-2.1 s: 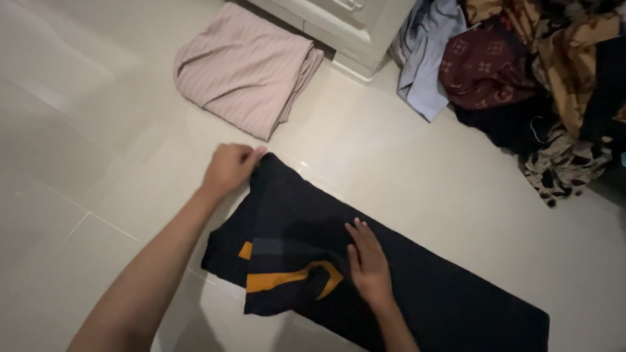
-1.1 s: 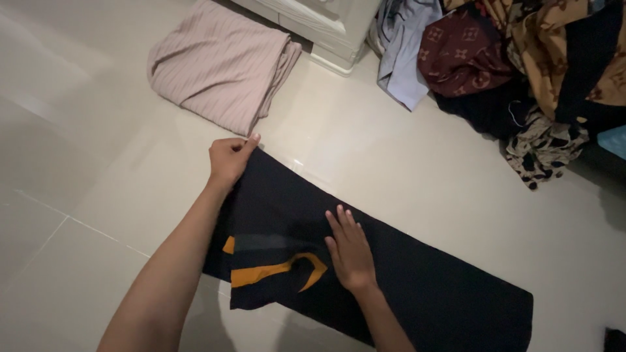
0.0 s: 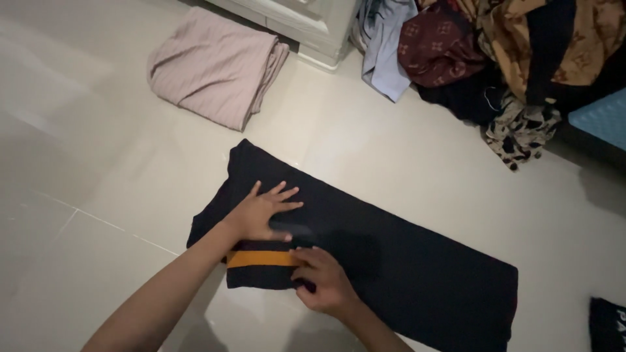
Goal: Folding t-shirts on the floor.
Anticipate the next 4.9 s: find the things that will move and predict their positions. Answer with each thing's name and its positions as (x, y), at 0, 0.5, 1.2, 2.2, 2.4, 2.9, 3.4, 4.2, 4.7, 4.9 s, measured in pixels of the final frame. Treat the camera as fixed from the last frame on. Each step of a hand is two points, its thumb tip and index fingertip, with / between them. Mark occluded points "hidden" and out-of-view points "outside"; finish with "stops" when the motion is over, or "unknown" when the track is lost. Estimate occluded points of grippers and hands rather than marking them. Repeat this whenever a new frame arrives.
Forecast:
black t-shirt with orange sleeve stripes: (354, 259) (357, 261) (357, 256) (346, 253) (341, 249) (356, 249) (293, 220) (287, 224) stops
left hand: (292, 237)/(298, 206) (262, 177)/(257, 183) (296, 208)/(284, 168) (465, 314)/(478, 291) (470, 318)/(481, 297) (431, 235)/(412, 236) (252, 183)/(258, 180) (305, 204)/(309, 172) (343, 240)/(344, 206) (338, 250)/(343, 220)
right hand: (301, 284)/(296, 276) (324, 197)/(329, 187) (322, 210)/(337, 188) (499, 323)/(525, 318) (495, 324)/(515, 333) (416, 270)/(437, 244) (291, 219)/(313, 187) (364, 190)/(366, 191) (372, 194)/(375, 197) (356, 210)/(357, 195)

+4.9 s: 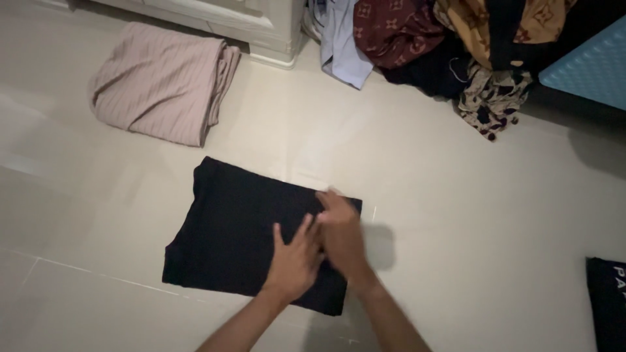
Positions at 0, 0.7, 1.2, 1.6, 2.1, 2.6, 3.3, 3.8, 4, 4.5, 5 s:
black t-shirt with orange sleeve stripes: (264, 238) (267, 236) (271, 233) (268, 239) (381, 153) (369, 221) (358, 222) (354, 216) (354, 214) (362, 213) (366, 216)
left hand: (320, 251)/(320, 220) (283, 234)/(283, 204) (217, 178)/(194, 156) (283, 203)/(283, 210) (297, 139)/(340, 145) (320, 219)/(313, 224) (309, 179)/(310, 184) (317, 147)/(318, 154) (324, 140)/(319, 149) (360, 190)/(350, 163) (362, 199)/(347, 166)
right hand: (330, 208)/(330, 192) (308, 230)/(314, 202) (318, 230)/(328, 201) (328, 251)/(337, 232) (382, 241)/(351, 212) (360, 261)/(354, 235) (334, 157)/(342, 163) (343, 154)/(348, 162) (348, 155)/(353, 162) (363, 170)/(377, 177) (391, 167)/(398, 168)

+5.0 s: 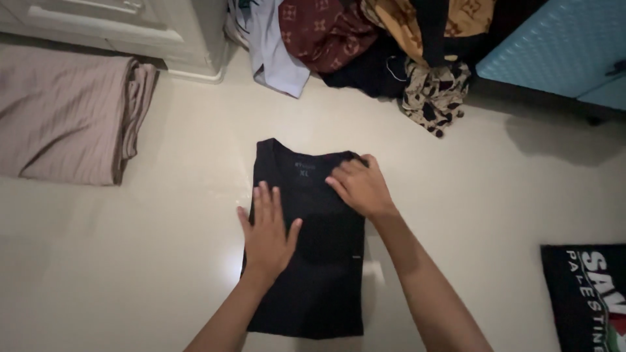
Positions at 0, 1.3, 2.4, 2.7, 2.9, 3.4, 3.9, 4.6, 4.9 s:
black t-shirt with orange sleeve stripes: (308, 242) (306, 238) (305, 230) stops
left hand: (302, 223)/(279, 190) (340, 237)/(341, 205) (366, 243)/(367, 201) (378, 239)/(368, 183) (353, 201)/(351, 173) (347, 198)/(348, 172) (351, 198)/(347, 170) (357, 199)/(348, 167) (364, 208)/(364, 178)
right hand: (328, 183)/(338, 182) (354, 246)/(368, 242) (354, 292)/(364, 292) (361, 304)/(363, 308) (364, 289)/(363, 297) (371, 238)/(367, 245) (368, 166)/(369, 170) (375, 166)/(382, 166) (334, 261)/(354, 237)

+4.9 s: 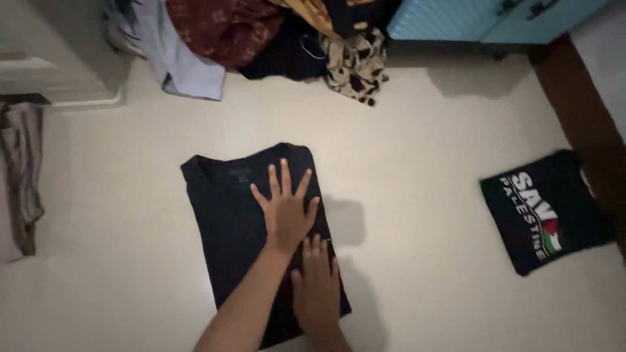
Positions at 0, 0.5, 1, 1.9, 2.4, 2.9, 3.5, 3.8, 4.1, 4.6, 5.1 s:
black t-shirt with orange sleeve stripes: (266, 244) (268, 240) (270, 242) (256, 238) (291, 186) (350, 153) (442, 165) (500, 182) (538, 193) (521, 217) (503, 222)
left hand: (318, 200)/(309, 170) (308, 269)/(300, 221) (218, 304)/(182, 278) (222, 343)/(225, 321) (245, 291)/(249, 260) (325, 221)/(331, 199) (444, 179)/(445, 164) (521, 180)/(523, 171) (564, 180)/(560, 169) (521, 186)/(517, 182) (509, 187)/(499, 176)
right hand: (301, 264)/(314, 234) (325, 299)/(347, 271) (314, 306)/(335, 288) (295, 167)/(290, 176) (373, 117)/(350, 120) (479, 77)/(453, 82) outside/(596, 127) outside outside outside outside

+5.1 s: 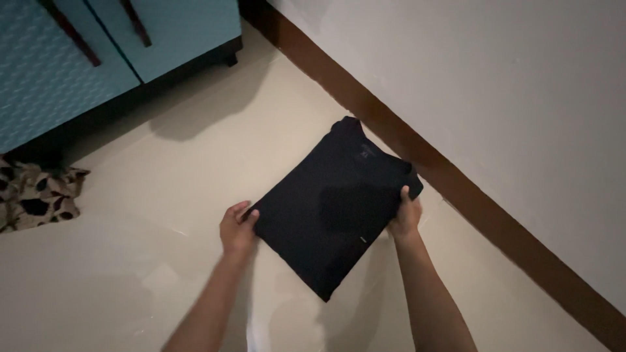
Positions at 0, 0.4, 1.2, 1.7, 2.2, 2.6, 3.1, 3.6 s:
black t-shirt with orange sleeve stripes: (335, 205) (340, 195) (310, 164) stops
orange monogram garment with black trim: outside outside outside outside outside (38, 238) outside outside
left hand: (257, 212)/(247, 204) (319, 264)/(297, 217) outside outside outside outside outside outside
right hand: (406, 185)/(406, 178) (295, 206)/(308, 176) outside outside outside outside outside outside/(17, 340)

